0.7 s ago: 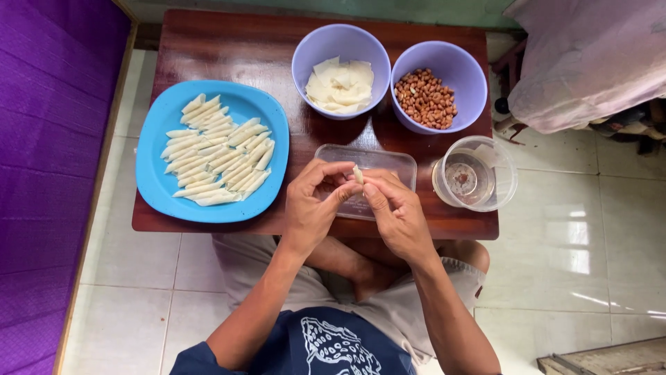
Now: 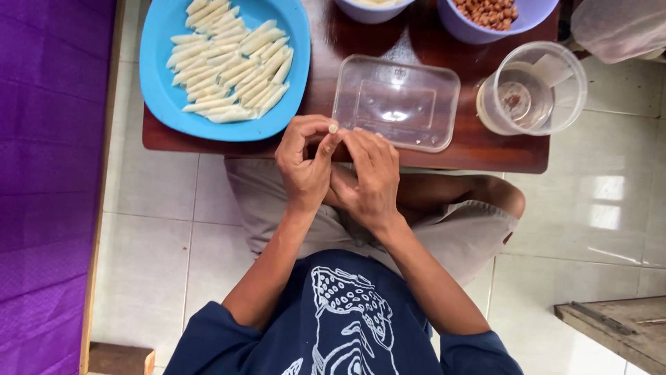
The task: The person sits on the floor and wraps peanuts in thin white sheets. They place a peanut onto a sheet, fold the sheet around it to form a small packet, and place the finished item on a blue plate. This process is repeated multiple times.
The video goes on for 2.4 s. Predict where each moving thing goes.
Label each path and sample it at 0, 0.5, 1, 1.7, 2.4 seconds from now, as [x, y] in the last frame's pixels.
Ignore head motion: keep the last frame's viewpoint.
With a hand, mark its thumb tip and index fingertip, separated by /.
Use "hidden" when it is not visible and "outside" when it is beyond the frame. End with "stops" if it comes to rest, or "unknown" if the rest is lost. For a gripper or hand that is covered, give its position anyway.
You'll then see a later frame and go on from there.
small white rolled peanut packet: [333, 129] [334, 142] [366, 108] [374, 95] [331, 98]
left hand: [343, 131]/[336, 126] [340, 145]/[333, 140] [370, 117]/[368, 110] [390, 108]/[389, 85] [342, 101]/[344, 91]
right hand: [324, 159]/[340, 132] [331, 164]/[340, 143] [371, 117]/[372, 106] [378, 98]/[365, 103] [352, 98]/[345, 96]

